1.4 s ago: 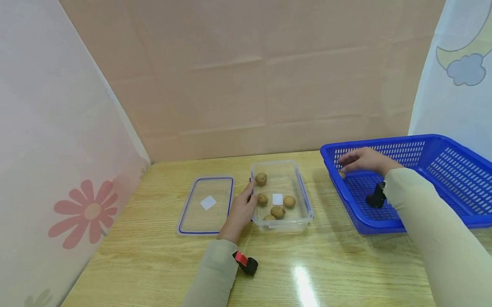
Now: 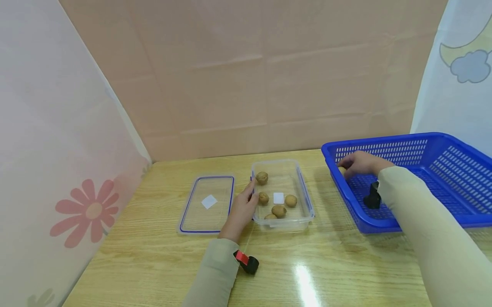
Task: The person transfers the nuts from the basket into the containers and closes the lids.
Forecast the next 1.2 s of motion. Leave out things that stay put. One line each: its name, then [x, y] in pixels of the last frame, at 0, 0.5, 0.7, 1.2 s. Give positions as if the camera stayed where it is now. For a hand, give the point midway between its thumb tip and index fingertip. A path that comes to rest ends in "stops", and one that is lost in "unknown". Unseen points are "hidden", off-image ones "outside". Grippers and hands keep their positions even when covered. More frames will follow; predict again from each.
light brown walnut: [342, 171] [341, 148] [343, 141] [340, 134]
right hand: [345, 174] [345, 149] [348, 142] [348, 134]

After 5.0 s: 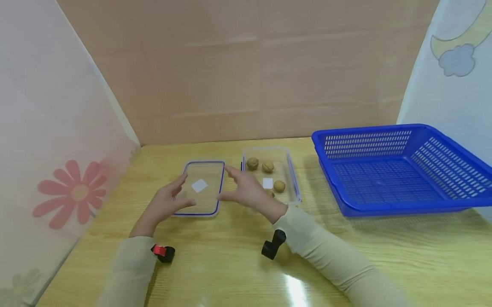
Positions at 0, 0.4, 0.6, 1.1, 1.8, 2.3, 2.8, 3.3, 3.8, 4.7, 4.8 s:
clear plastic lid with blue seal: [199, 188] [199, 188] [199, 188] [198, 186] [197, 186] [191, 175] [216, 162] [253, 163] [266, 163] [262, 158] [262, 154]
left hand: [192, 186] [176, 201] [177, 204] [180, 203] [179, 202] [171, 194] [197, 183] [238, 181] [250, 181] [237, 167] [237, 165]
right hand: [223, 180] [213, 201] [214, 205] [214, 202] [212, 200] [209, 192] [240, 182] [278, 182] [295, 180] [297, 167] [297, 165]

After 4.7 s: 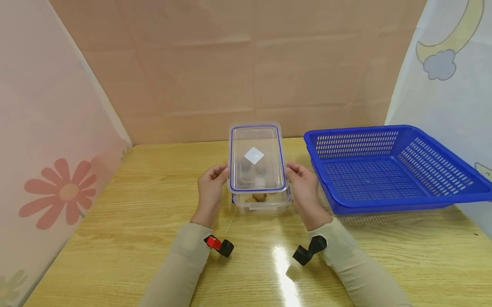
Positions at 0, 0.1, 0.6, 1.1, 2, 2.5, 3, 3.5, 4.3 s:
clear plastic lid with blue seal: [256, 158] [255, 154] [256, 138] [260, 134] [270, 148] [261, 169] [262, 173] stops
left hand: [231, 167] [230, 164] [229, 155] [229, 154] [228, 153] [231, 154] [237, 162] [239, 163] [238, 166]
right hand: [290, 166] [289, 165] [290, 160] [291, 158] [296, 154] [293, 154] [293, 156] [289, 158] [287, 160]

